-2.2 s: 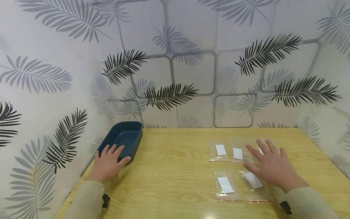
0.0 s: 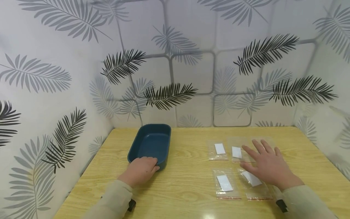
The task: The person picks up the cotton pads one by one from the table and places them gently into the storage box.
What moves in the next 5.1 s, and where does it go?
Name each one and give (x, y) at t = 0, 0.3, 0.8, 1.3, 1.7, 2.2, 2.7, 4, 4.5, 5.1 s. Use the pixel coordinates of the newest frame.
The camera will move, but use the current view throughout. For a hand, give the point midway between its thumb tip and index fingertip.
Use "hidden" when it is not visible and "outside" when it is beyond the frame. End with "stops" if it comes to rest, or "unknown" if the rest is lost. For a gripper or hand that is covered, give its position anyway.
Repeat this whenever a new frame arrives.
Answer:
dark blue storage box: (150, 145) (160, 148) (174, 152) (189, 160) stops
cotton pad in clear bag: (225, 183) (225, 183) (225, 183) (225, 183) (225, 183) (225, 183) (225, 183) (224, 184) (223, 183) (225, 174)
left hand: (159, 164) (168, 167) (184, 174) (199, 183) (201, 173) (173, 148) stops

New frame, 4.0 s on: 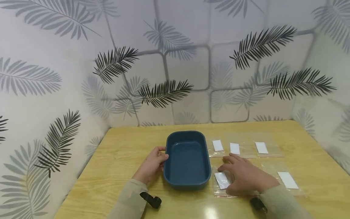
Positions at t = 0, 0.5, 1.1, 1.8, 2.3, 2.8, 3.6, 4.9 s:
cotton pad in clear bag: (223, 181) (222, 180) (224, 171) (216, 161) (201, 156) (192, 151) (189, 163) (189, 163)
right hand: (220, 174) (219, 174) (221, 166) (214, 157) (200, 153) (192, 148) (190, 145) (214, 142)

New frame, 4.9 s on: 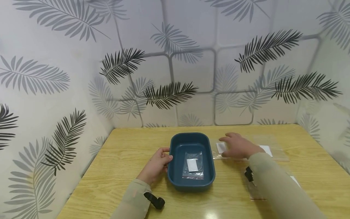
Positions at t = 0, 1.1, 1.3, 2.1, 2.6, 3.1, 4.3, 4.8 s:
cotton pad in clear bag: (221, 148) (222, 149) (222, 149) (226, 147) (221, 142) (202, 144) (193, 159) (193, 159)
right hand: (218, 144) (220, 147) (221, 147) (224, 145) (220, 142) (203, 143) (199, 143) (209, 142)

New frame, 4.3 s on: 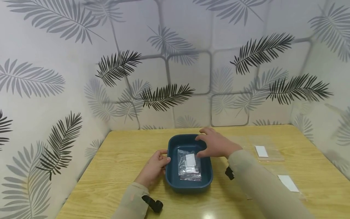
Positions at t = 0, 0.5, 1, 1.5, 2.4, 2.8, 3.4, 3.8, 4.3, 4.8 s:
cotton pad in clear bag: (234, 152) (234, 152) (234, 152) (234, 152) (235, 152) (235, 152) (234, 152) (234, 152) (230, 149) (213, 144)
right hand: (196, 144) (206, 143) (221, 145) (231, 149) (231, 150) (231, 151) (231, 152) (231, 151) (226, 148) (212, 144)

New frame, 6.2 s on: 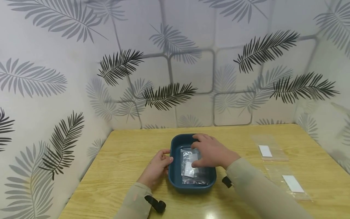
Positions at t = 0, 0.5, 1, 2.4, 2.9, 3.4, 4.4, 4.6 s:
cotton pad in clear bag: (255, 179) (255, 179) (255, 179) (252, 175) (252, 175) (252, 174) (247, 171) (245, 169)
right hand: (191, 153) (202, 152) (220, 157) (245, 171) (245, 170) (245, 171) (240, 167) (237, 165)

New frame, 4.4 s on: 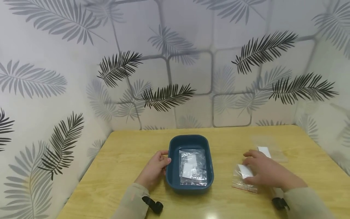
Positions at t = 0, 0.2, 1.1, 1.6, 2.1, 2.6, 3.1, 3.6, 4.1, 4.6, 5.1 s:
cotton pad in clear bag: (246, 173) (243, 170) (213, 159) (206, 154) (197, 151) (193, 167) stops
right hand: (238, 168) (236, 166) (210, 156) (204, 150) (195, 148) (191, 147) (201, 145) (231, 140) (247, 142) (254, 147) (257, 149)

